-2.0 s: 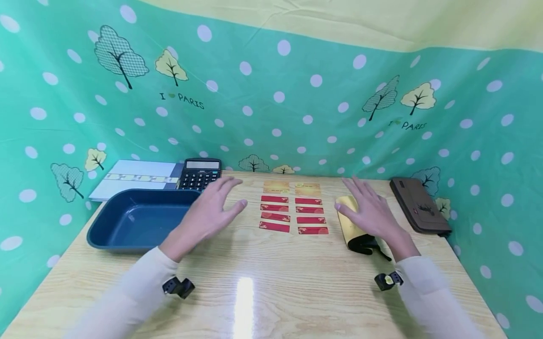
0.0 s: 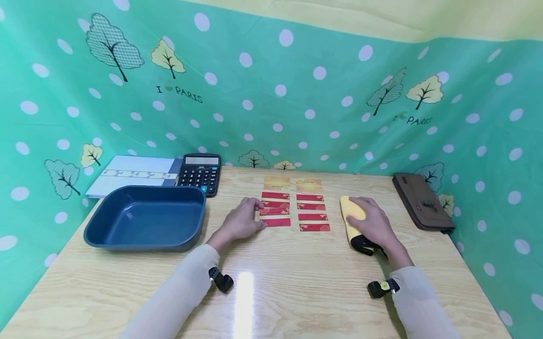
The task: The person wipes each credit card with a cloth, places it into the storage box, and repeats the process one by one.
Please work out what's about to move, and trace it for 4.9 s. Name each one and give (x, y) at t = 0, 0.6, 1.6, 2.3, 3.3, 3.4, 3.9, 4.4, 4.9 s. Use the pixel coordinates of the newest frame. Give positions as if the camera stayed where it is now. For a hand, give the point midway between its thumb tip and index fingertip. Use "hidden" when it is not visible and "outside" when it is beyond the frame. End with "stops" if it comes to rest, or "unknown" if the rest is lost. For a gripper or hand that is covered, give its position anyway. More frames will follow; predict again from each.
yellow and black cloth: (356, 223) (340, 207) (304, 205) (298, 209) (295, 213) (298, 211) (316, 199) stops
red credit card with gold stripe: (275, 217) (277, 212) (281, 190) (282, 192) (277, 194) (279, 194) (277, 186) (276, 184) (276, 179)
left hand: (261, 218) (262, 209) (266, 188) (269, 189) (272, 191) (272, 191) (260, 182) stops
right hand: (348, 207) (332, 193) (294, 194) (287, 200) (283, 200) (286, 198) (305, 186) stops

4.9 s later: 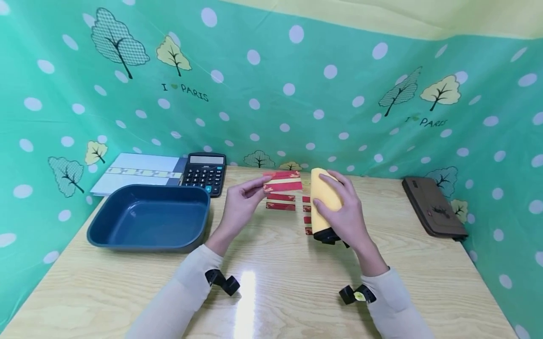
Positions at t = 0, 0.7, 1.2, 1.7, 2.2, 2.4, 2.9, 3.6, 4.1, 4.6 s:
yellow and black cloth: (326, 203) (325, 204) (323, 206) (316, 209) (309, 214) (305, 217) (299, 220) (314, 211) (330, 203) (336, 202)
red credit card with gold stripe: (283, 182) (279, 186) (281, 190) (285, 192) (286, 196) (284, 197) (280, 200) (290, 198) (292, 194) (252, 179)
left hand: (264, 184) (262, 186) (265, 185) (267, 187) (273, 191) (275, 192) (278, 193) (277, 192) (273, 188) (230, 171)
right hand: (314, 188) (314, 189) (311, 191) (304, 195) (296, 201) (292, 203) (285, 208) (302, 196) (320, 188) (326, 185)

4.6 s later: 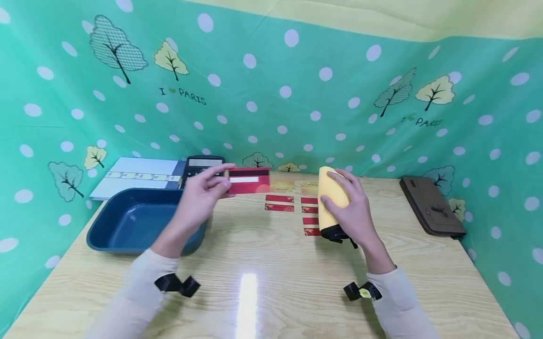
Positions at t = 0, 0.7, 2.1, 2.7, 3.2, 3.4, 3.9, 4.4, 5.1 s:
red credit card with gold stripe: (249, 181) (182, 195) (181, 210) (178, 209) (183, 218) stops
left hand: (228, 173) (157, 188) (161, 203) (157, 200) (178, 191) (205, 193) (256, 196) (265, 198) (268, 203)

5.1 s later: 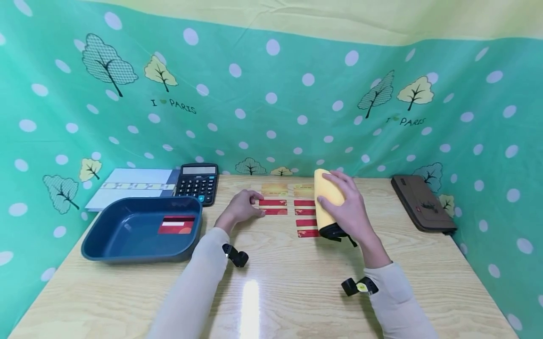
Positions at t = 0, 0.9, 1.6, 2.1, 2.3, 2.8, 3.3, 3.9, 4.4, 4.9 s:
yellow and black cloth: (329, 203) (328, 204) (322, 205) (312, 210) (308, 212) (300, 217) (294, 220) (289, 224) (299, 218) (312, 210)
left hand: (261, 207) (260, 206) (254, 198) (254, 197) (255, 198) (260, 197) (266, 200) (268, 202) (264, 200) (257, 195)
right hand: (319, 187) (318, 188) (312, 191) (300, 196) (295, 199) (287, 204) (280, 208) (274, 212) (285, 204) (299, 196)

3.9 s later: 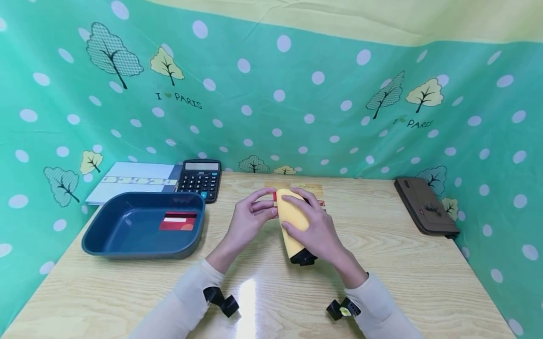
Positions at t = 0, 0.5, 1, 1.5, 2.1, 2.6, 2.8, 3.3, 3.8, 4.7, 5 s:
yellow and black cloth: (294, 224) (304, 218) (317, 211) (319, 210) (321, 209) (321, 210) (321, 209) (320, 210) (313, 213) (302, 220) (298, 222)
left hand: (273, 201) (269, 199) (262, 194) (263, 197) (260, 196) (255, 193) (255, 193) (255, 190) (258, 193) (266, 197) (268, 199)
right hand: (280, 211) (290, 203) (305, 196) (308, 195) (309, 194) (309, 194) (309, 194) (308, 195) (300, 198) (288, 206) (283, 210)

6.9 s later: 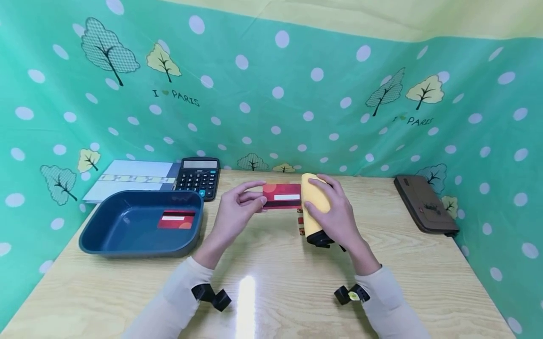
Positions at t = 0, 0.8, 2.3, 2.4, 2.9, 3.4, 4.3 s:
yellow and black cloth: (316, 209) hidden (322, 207) (322, 207) (322, 207) (326, 205) (329, 204)
red credit card with gold stripe: (282, 196) (203, 189) (170, 218) (170, 218) (175, 221) stops
left hand: (260, 191) (178, 179) (147, 209) (146, 209) (151, 208) (212, 187) (263, 183)

